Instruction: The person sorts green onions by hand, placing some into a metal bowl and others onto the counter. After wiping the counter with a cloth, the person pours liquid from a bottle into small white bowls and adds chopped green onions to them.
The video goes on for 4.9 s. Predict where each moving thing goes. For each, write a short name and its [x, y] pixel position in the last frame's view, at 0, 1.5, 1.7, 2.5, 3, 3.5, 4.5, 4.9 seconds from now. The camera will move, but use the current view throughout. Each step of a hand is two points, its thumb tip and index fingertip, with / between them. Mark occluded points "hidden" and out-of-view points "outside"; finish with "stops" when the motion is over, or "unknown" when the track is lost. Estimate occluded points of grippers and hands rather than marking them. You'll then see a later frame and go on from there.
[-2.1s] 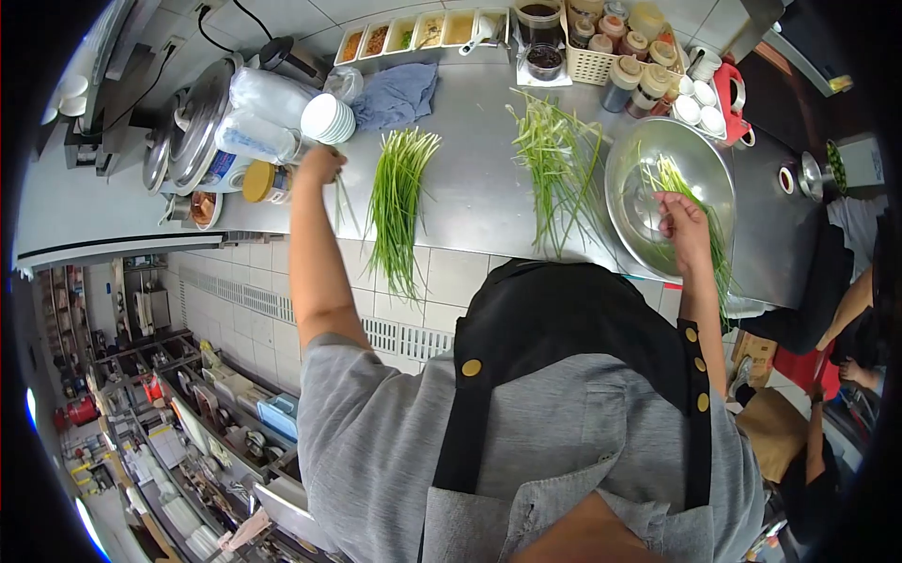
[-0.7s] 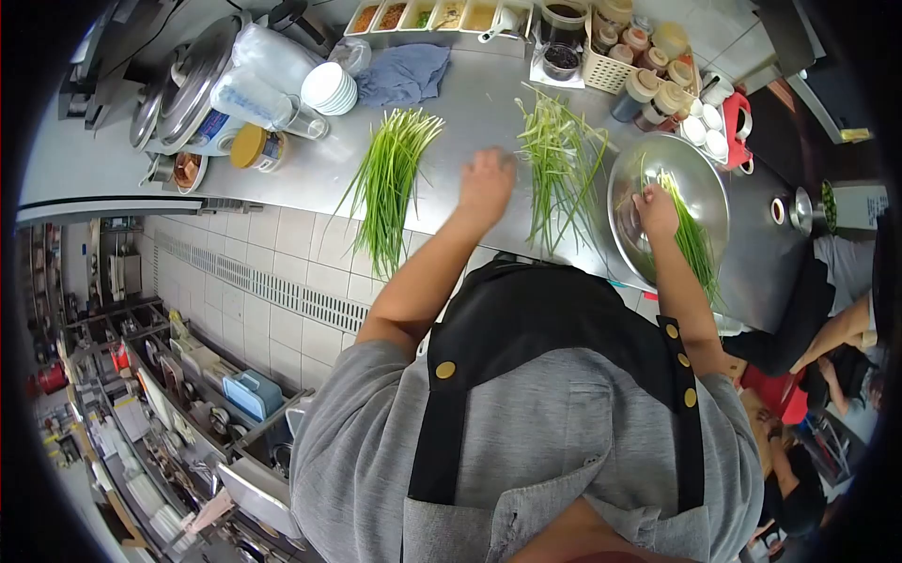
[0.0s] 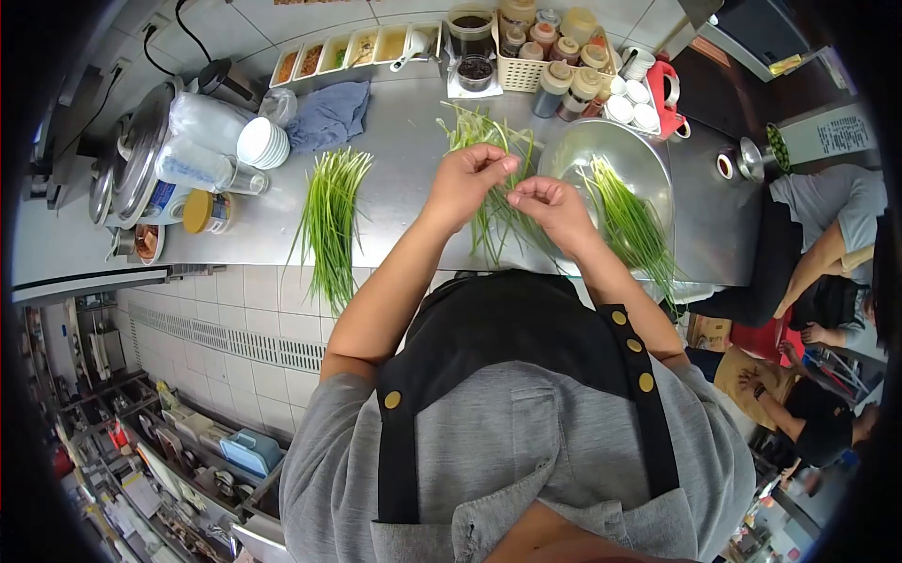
green onion: [516, 197] [524, 185] [517, 190] [337, 202] [302, 224] hidden hidden hidden
green onion: hidden hidden hidden hidden hidden [607, 203] [533, 190] [537, 193]
left hand: [513, 164]/[516, 163] [515, 167]/[513, 176] [519, 189]/[512, 195] [346, 176]/[343, 166] [302, 194]/[294, 192] [443, 201]/[443, 179] [526, 171]/[529, 174] [503, 163]/[499, 161]
right hand: [513, 199]/[511, 196] [523, 182]/[522, 180] [516, 151]/[511, 153] [539, 147]/[547, 128] [636, 192]/[636, 191] [599, 206]/[606, 207] [531, 182]/[526, 183] [535, 191]/[530, 192]

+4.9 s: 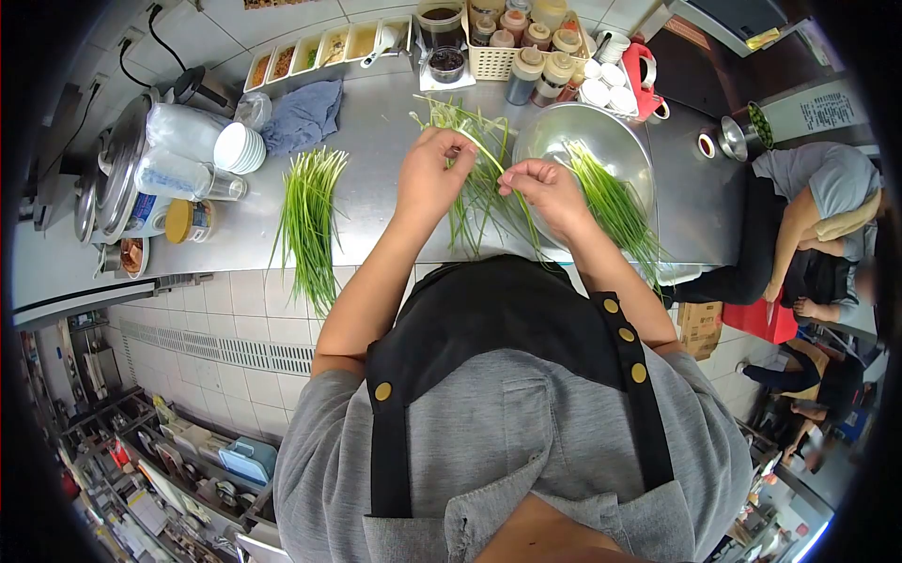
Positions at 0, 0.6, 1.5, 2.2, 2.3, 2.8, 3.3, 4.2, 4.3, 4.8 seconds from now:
green onion: [509, 179] [529, 194] [575, 174] [518, 170] [517, 175] [511, 180] [518, 191] [458, 165] [401, 154] [223, 237]
thin green onion: hidden [437, 156] [421, 175] [461, 151] [450, 144] [466, 165] [426, 135] [420, 138] hidden hidden
left hand: [473, 150]/[469, 149] [443, 143]/[429, 137] [435, 137]/[447, 140] [490, 150]/[485, 146] [474, 140]/[469, 137] [497, 171]/[494, 164] [451, 130]/[446, 126] [429, 110]/[445, 116] [363, 101]/[381, 103] [217, 185]/[220, 186]
right hand: [507, 176]/[503, 178] [526, 190]/[520, 194] [564, 150]/[562, 149] [520, 166]/[517, 151] [518, 172]/[514, 156] [510, 178]/[512, 160] [518, 186]/[522, 166] [482, 202]/[483, 179] [477, 222]/[475, 198] [578, 190]/[586, 189]

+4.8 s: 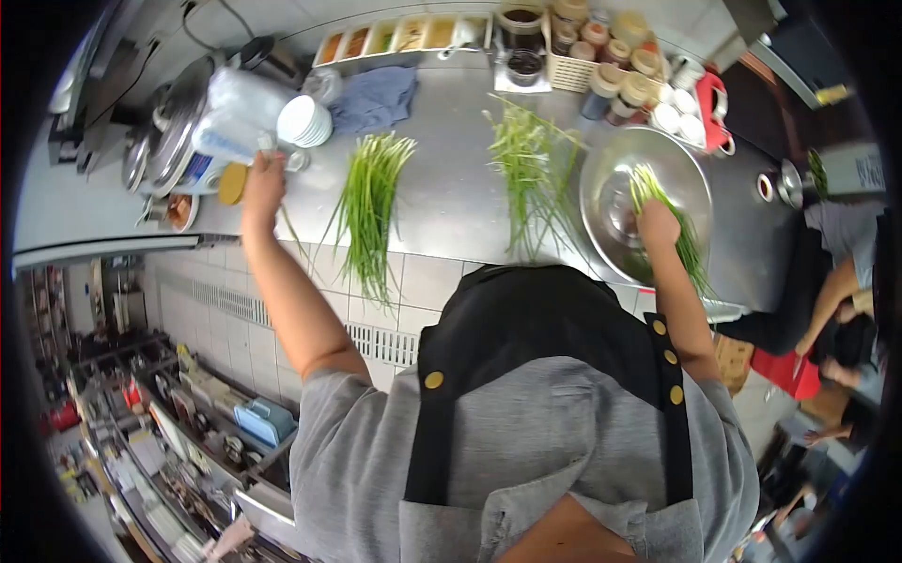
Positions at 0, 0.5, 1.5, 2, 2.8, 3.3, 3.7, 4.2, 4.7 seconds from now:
green onion: [282, 208] [344, 200] hidden hidden hidden hidden hidden hidden hidden
green onion: [653, 211] [624, 202] [586, 199] [592, 216] [487, 151] [322, 208] [349, 214] hidden hidden
green onion: hidden hidden hidden hidden hidden hidden [652, 227] [641, 206] [583, 203]
left hand: [282, 157]/[284, 158] [345, 164]/[347, 156] [556, 171]/[548, 167] [500, 120]/[494, 120] [425, 94]/[433, 93] [318, 152]/[313, 154] [351, 167]/[349, 163] [407, 135]/[404, 126] [579, 166]/[569, 161]
right hand: [639, 214]/[647, 215] [622, 188]/[613, 175] [583, 202]/[580, 193] [589, 214]/[585, 208] [559, 222]/[551, 223] [636, 197]/[635, 198] [657, 201]/[661, 202] [644, 193]/[644, 194] [585, 188]/[584, 187]

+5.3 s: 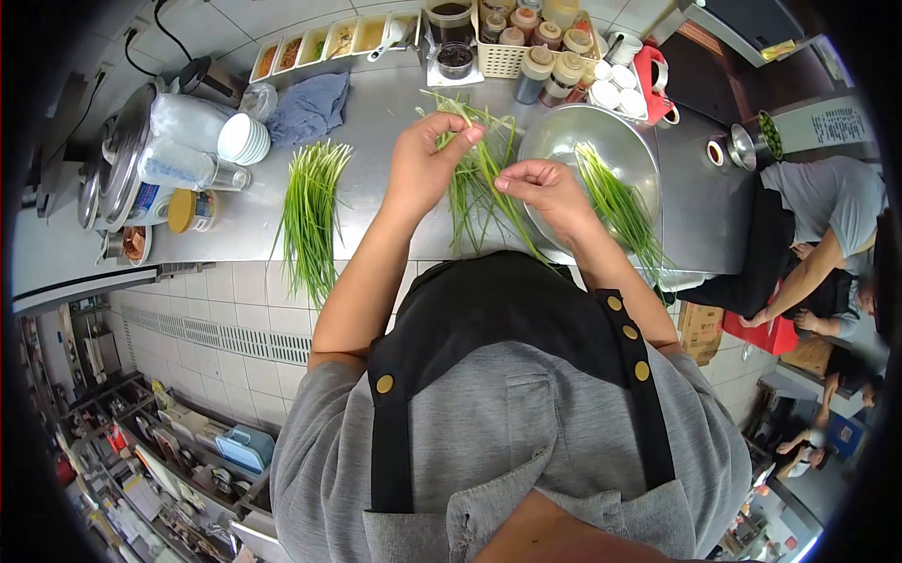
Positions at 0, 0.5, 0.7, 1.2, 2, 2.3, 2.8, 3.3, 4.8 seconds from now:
green onion: [493, 183] [266, 153] [191, 217] [286, 221] hidden hidden hidden hidden hidden
green onion: hidden hidden hidden hidden [591, 179] [519, 171] [517, 187] [517, 193] [480, 183]
left hand: [475, 134]/[469, 136] [220, 148]/[228, 144] [170, 187]/[172, 184] [284, 185]/[278, 185] [353, 135]/[351, 129] [509, 148]/[507, 140] [492, 151]/[491, 151] [507, 175]/[503, 175] [464, 161]/[468, 165]
right hand: [502, 182]/[499, 180] [476, 206]/[479, 204] [476, 204]/[475, 201] [575, 168]/[584, 143] [585, 174]/[585, 173] [524, 176]/[529, 169] [513, 184]/[516, 181] [515, 189]/[508, 193] [497, 216]/[497, 215]

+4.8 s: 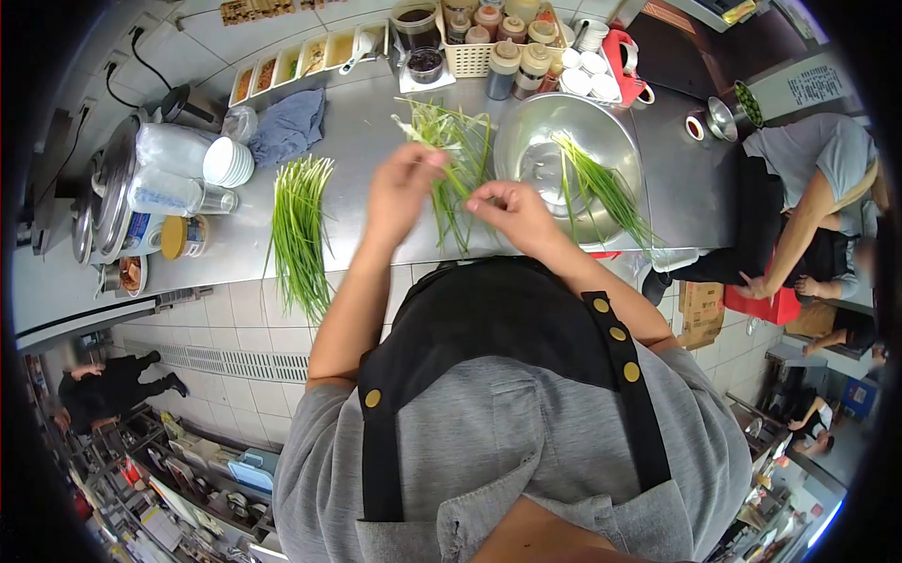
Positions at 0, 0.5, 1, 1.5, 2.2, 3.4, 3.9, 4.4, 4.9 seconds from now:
green onion: [454, 177] [214, 239] [275, 248] hidden hidden hidden hidden hidden hidden
green onion: hidden hidden [576, 179] [470, 178] [475, 182] [205, 220] [278, 238] hidden hidden
green onion: hidden hidden hidden hidden hidden hidden [590, 168] [499, 160] [355, 130]
left hand: [435, 157]/[440, 161] [197, 199]/[198, 200] [269, 204]/[268, 209] [432, 141]/[439, 138] [458, 164]/[455, 159] [175, 180]/[175, 177] [275, 198]/[269, 202] [440, 139]/[443, 131] [341, 113]/[343, 110]
right hand: [475, 208]/[475, 208] [559, 179]/[571, 178] [564, 166]/[568, 158] [464, 163]/[455, 161] [471, 169]/[470, 163] [571, 176]/[580, 175] [586, 158]/[590, 159] [496, 157]/[495, 150] [553, 165]/[558, 161]

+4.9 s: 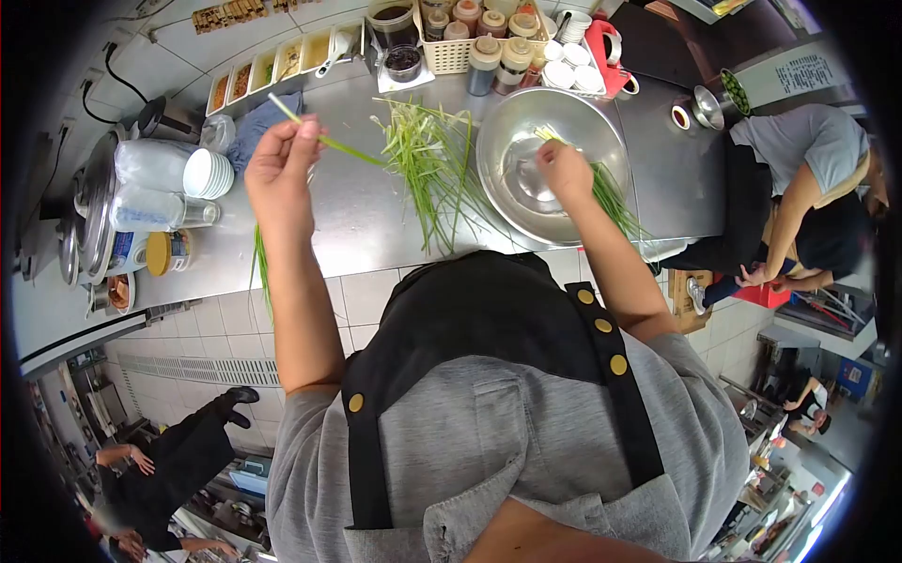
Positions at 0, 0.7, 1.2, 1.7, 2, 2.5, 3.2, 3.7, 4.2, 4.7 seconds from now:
green onion: [331, 142] [344, 172] [352, 198] [459, 155] [443, 149] [361, 131] [254, 243] hidden hidden hidden
green onion: hidden [551, 174] [540, 176] [477, 157] [470, 145] [396, 144] [260, 246] hidden hidden hidden
left hand: [315, 126]/[318, 122] [323, 158]/[325, 153] [345, 164]/[344, 158] [467, 133]/[467, 130] [450, 115]/[452, 118] [338, 91]/[344, 90] [248, 203]/[245, 206] [274, 207]/[252, 189] [282, 184]/[272, 162] [306, 194]/[285, 173]
right hand: [538, 162]/[543, 158] [554, 160]/[558, 155] [512, 162]/[515, 160] [474, 103]/[474, 97] [470, 130]/[465, 131] [450, 204]/[447, 205] [499, 183]/[498, 183] [543, 173]/[548, 173] [584, 169]/[585, 168] [568, 164]/[579, 135]

